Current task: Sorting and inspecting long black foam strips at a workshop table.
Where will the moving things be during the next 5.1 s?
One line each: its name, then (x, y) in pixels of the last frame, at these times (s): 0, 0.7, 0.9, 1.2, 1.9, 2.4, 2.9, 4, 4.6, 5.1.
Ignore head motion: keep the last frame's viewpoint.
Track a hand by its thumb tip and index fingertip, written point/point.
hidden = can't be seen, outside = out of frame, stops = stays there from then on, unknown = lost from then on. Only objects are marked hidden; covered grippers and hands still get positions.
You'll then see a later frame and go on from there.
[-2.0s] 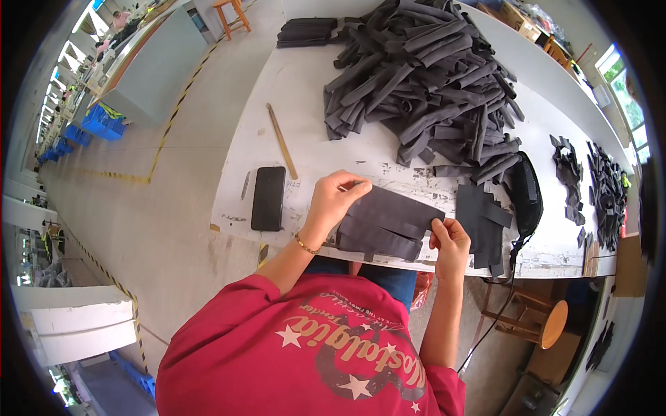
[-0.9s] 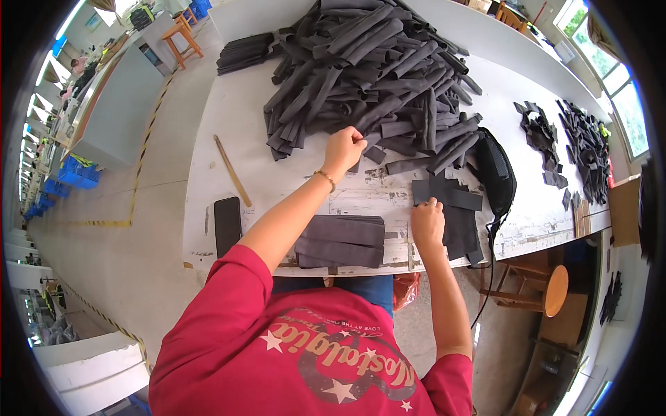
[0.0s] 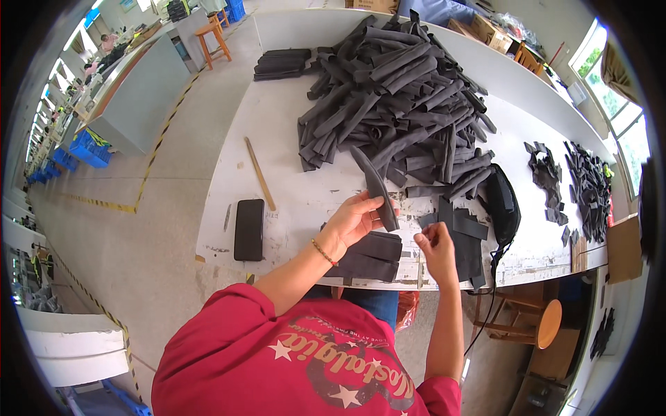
dark gray fabric sleeve: (376, 187) (365, 182) (368, 186) (364, 185) (360, 183) (356, 181) (357, 195) (359, 197) (367, 210) (367, 222)
flat black insert strip: (429, 224) (396, 235) (400, 227) (403, 228) (388, 233) (385, 226) hidden hidden hidden hidden
left hand: (379, 195)/(386, 193) (371, 186)/(376, 186) (375, 192)/(380, 191) (379, 196)/(383, 191) (385, 196)/(394, 206) (383, 197)/(394, 206) (367, 186)/(386, 189) (357, 181)/(381, 180) (335, 185)/(343, 183) (352, 203)/(353, 209)
right hand: (417, 235)/(430, 235) (395, 245)/(404, 226) (402, 239)/(405, 224) (401, 236)/(409, 215) (382, 236)/(390, 229) (382, 237)/(389, 233) (394, 242)/(400, 242) (400, 219)/(394, 223) (407, 231)/(412, 231) (381, 263)/(389, 242)

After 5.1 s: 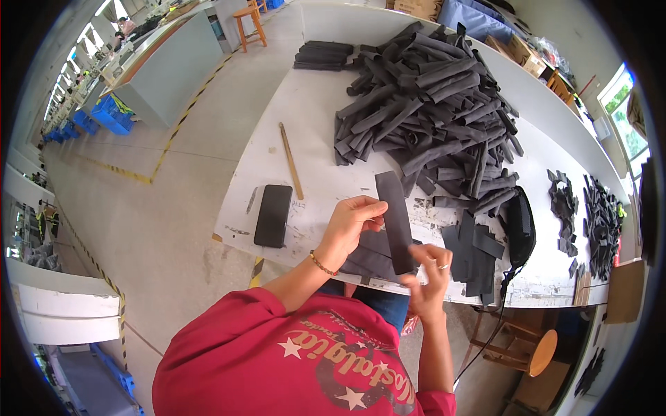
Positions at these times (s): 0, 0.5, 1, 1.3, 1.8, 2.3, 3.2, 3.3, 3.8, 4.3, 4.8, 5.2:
dark gray fabric sleeve: (395, 223) (409, 252) (403, 255) (385, 242) (374, 264) (375, 264) (383, 266) stops
dark gray fabric sleeve: (453, 203) (453, 203) (453, 203) (453, 203) (453, 203) (453, 203) (453, 203) (453, 203) (453, 203) (466, 201) (445, 192) (415, 199)
flat black insert strip: hidden hidden hidden hidden (450, 245) (450, 245) (450, 245) (450, 245) (450, 245) (444, 240) (440, 237) (437, 236)
left hand: (383, 202)/(384, 209) (407, 220)/(405, 227) (397, 215)/(399, 219) (358, 210)/(361, 211) (346, 251)/(340, 248) (346, 254)/(340, 245) (357, 245)/(359, 231) (378, 244)/(387, 228) (383, 237)/(384, 217) (454, 204)/(456, 198) (435, 194)/(433, 200) (412, 197)/(420, 202)
right hand: (405, 265)/(415, 246) (426, 237)/(416, 236) (415, 240)/(409, 242) (411, 266)/(407, 262) (407, 274)/(412, 270) (409, 274)/(413, 270) (396, 278)/(411, 256) (389, 267)/(406, 243) (390, 250)/(402, 228) (444, 256)/(450, 249) (436, 252)/(444, 246) (436, 250)/(440, 248)

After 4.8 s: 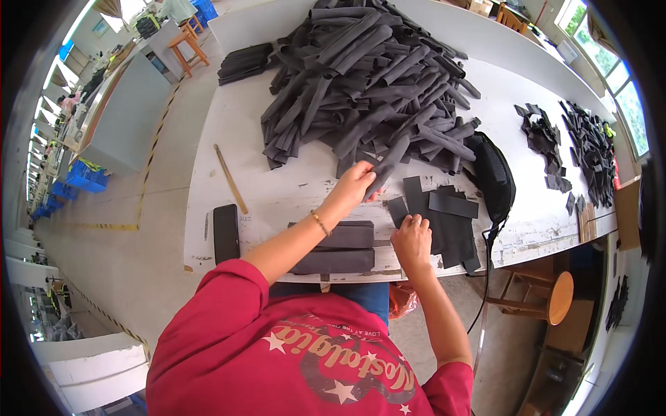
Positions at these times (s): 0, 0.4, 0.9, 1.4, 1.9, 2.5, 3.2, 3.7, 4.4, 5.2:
dark gray fabric sleeve: (387, 166) (350, 184) (340, 180) (346, 181) (336, 183) (343, 189) (334, 197) (305, 185) (300, 186) (309, 195)
flat black insert strip: (400, 213) (395, 213) (386, 234) (371, 236) (371, 224) (370, 227) (352, 229) (341, 227) (334, 229) hidden
left hand: (376, 171)/(377, 178) (346, 184)/(357, 186) (346, 184)/(350, 181) (350, 184)/(352, 182) (351, 194)/(350, 185) (352, 192)/(354, 186) (348, 190)/(360, 188) (331, 187)/(346, 187) (332, 200)/(350, 201) (323, 191)/(346, 183)
right hand: (401, 229)/(410, 220) (402, 227)/(406, 224) (385, 242)/(401, 239) (376, 244)/(381, 229) (383, 232)/(386, 218) (392, 239)/(386, 224) (355, 231)/(364, 216) (349, 236)/(353, 225) (345, 238)/(348, 232) (353, 236)/(356, 233)

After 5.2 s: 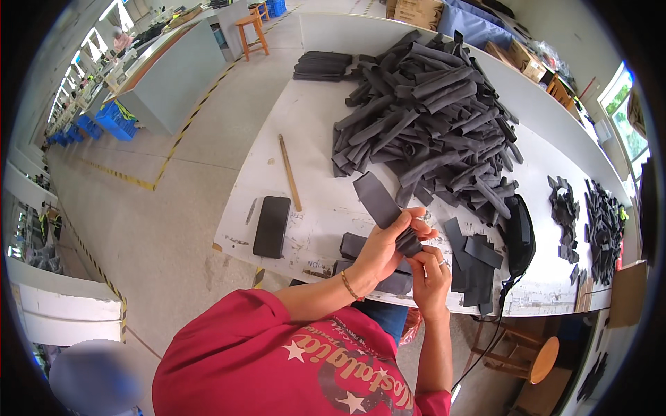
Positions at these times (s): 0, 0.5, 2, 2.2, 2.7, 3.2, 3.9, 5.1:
dark gray fabric sleeve: (386, 212) (384, 214) (408, 246) (412, 262) (408, 269) (402, 273) (411, 269) (423, 263)
left hand: (403, 213)/(421, 212) (393, 202)/(415, 196) (399, 224)/(401, 228) (408, 239)/(408, 240) (408, 244)/(406, 245) (408, 236)/(407, 247) (409, 255)/(403, 265) (413, 266)/(407, 274)
right hand: (412, 259)/(417, 257) (427, 252)/(424, 254) (439, 254)/(430, 249) (434, 249)/(423, 246) (425, 257)/(416, 252) (417, 262)/(415, 257) (425, 256)/(420, 257) (442, 255)/(432, 258)

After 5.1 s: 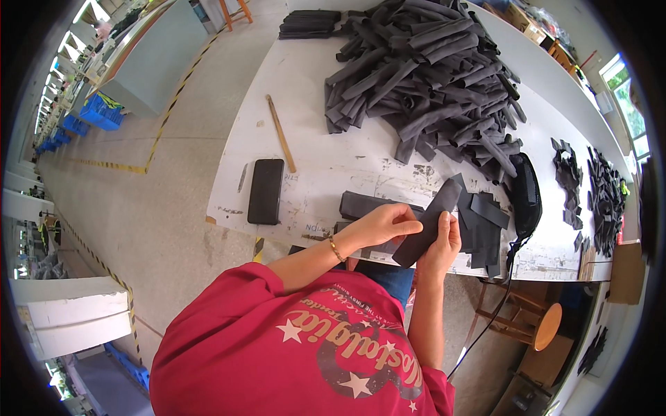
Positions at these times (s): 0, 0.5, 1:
left hand: (419, 225)/(412, 234) (414, 237)/(408, 244) (414, 238)/(411, 246)

